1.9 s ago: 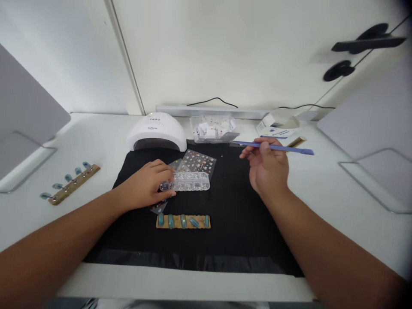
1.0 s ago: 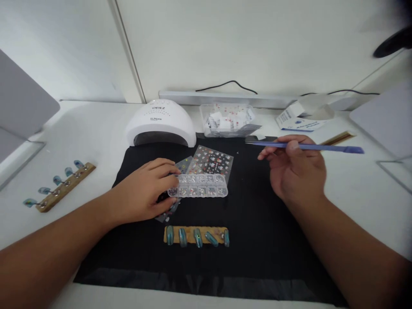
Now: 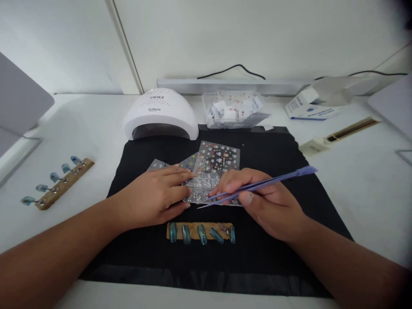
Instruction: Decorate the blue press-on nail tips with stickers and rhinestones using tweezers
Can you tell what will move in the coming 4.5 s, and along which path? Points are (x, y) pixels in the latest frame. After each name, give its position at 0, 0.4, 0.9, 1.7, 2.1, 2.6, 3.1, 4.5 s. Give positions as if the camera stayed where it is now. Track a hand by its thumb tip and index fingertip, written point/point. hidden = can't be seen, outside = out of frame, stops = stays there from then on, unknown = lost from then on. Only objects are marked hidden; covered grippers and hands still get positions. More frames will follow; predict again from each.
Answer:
purple tweezers: (259, 185) (258, 188) (253, 187) (250, 196) (249, 199) (244, 198) (244, 197) (243, 192)
clear rhinestone compartment box: (212, 191) (209, 194) (208, 193) (206, 192) stops
left hand: (189, 203)/(189, 196) (190, 195)/(187, 198) stops
right hand: (240, 195)/(228, 192) (233, 197)/(222, 194) (228, 195)/(219, 194) (214, 201)/(204, 204) (208, 202)/(203, 204) (206, 203)/(202, 205) (206, 202)/(202, 205) (206, 200)/(200, 201)

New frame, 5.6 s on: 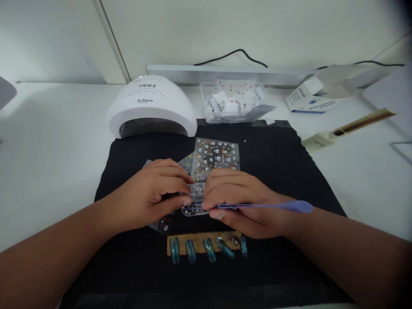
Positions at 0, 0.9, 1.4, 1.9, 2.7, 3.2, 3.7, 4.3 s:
purple tweezers: (256, 206) (262, 200) (310, 228) hidden (339, 299) (328, 295) (323, 292) (326, 297)
clear rhinestone compartment box: (205, 199) (209, 199) (213, 204) (215, 203) (218, 208) stops
left hand: (191, 199)/(190, 201) (192, 199)/(190, 200) (190, 202)/(191, 200) (191, 211)/(191, 201) (167, 228)/(173, 220) (189, 275)/(187, 257) (188, 267)/(190, 260) (188, 265)/(188, 263)
right hand: (210, 212)/(206, 214) (218, 206)/(213, 213) (243, 231)/(235, 238) (276, 288)/(268, 305) (262, 290)/(257, 305) (254, 288)/(249, 300) (247, 283)/(240, 295) (245, 287)/(238, 295)

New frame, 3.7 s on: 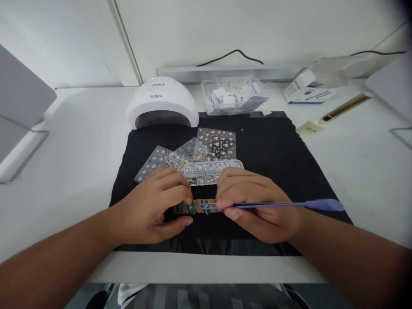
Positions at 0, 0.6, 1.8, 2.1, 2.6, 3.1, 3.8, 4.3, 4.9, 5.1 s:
purple tweezers: (272, 204) (274, 207) (284, 203) (287, 184) (288, 181) (283, 179) (285, 174) (270, 171) (249, 169) (249, 164)
left hand: (189, 215)/(190, 208) (189, 214)/(189, 211) (187, 214)/(191, 213) (187, 214)/(190, 213) (188, 215)/(191, 212) (188, 215)/(191, 212) (184, 214)/(187, 210) (172, 179)/(185, 181) (178, 180)/(192, 173) (179, 179)/(192, 167)
right hand: (227, 210)/(221, 214) (226, 211)/(221, 216) (233, 204)/(227, 208) (241, 187)/(234, 190) (243, 185)/(235, 188) (242, 184)/(235, 185) (246, 178)/(238, 181) (234, 176)/(229, 179) (220, 174)/(214, 175) (219, 168)/(213, 170)

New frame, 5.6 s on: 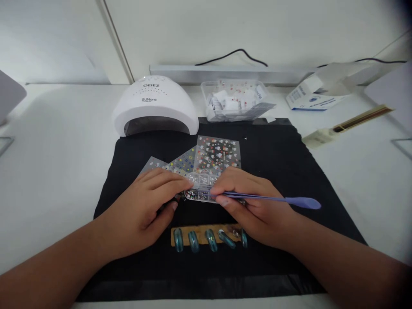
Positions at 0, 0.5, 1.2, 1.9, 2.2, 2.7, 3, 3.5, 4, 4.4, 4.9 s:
purple tweezers: (261, 197) (262, 195) (260, 197) (257, 196) (257, 194) (257, 194) (258, 193) (258, 193) (258, 193) (261, 193) (289, 201)
right hand: (219, 194)/(213, 196) (218, 193)/(211, 195) (217, 193)/(210, 197) (216, 194)/(209, 197) (216, 193)/(209, 196) (217, 192)/(210, 195) (218, 192)/(210, 193) (217, 193)/(211, 193) (218, 193)/(212, 195) (220, 194)/(213, 196) (240, 203)/(232, 208)

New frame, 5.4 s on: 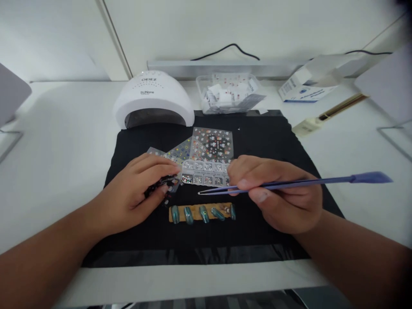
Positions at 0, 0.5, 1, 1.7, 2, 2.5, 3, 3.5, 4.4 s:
purple tweezers: (294, 183) (343, 212) hidden (373, 214) (374, 219) (348, 218) (336, 215) (338, 216) (350, 212)
wooden strip with five blue nail tips: (202, 212) (202, 212) (204, 215) (207, 209) stops
left hand: (164, 186)/(181, 173) (161, 181)/(178, 170) (200, 222)/(199, 214) (226, 219)/(216, 216) (223, 219)/(219, 217) (220, 221)/(223, 213) (217, 227)/(215, 221) (219, 225)/(223, 219) (219, 225)/(222, 217)
right hand: (250, 190)/(239, 190) (281, 208)/(265, 212) (347, 230)/(345, 238) (291, 213)/(294, 222) (293, 216)/(290, 225) (277, 219)/(277, 227) (269, 219)/(265, 224) (269, 219)/(265, 224) (279, 218)/(274, 221)

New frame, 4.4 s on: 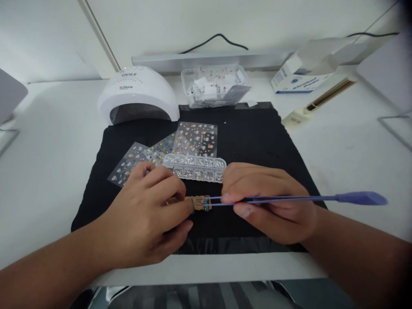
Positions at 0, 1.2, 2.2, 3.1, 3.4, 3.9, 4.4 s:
purple tweezers: (294, 199) (299, 160) (292, 161) (316, 166) hidden (226, 156) (217, 159)
wooden strip with five blue nail tips: (187, 203) (186, 203) (185, 202) (177, 204) stops
left hand: (189, 215)/(194, 208) (185, 220)/(193, 211) (186, 220)/(194, 210) (81, 201)/(95, 190) (145, 149)/(152, 145) (166, 165)/(170, 160) (168, 158)/(173, 159)
right hand: (235, 207)/(226, 209) (246, 168)/(238, 168) (244, 166)/(237, 169) (269, 162)/(254, 159) unknown

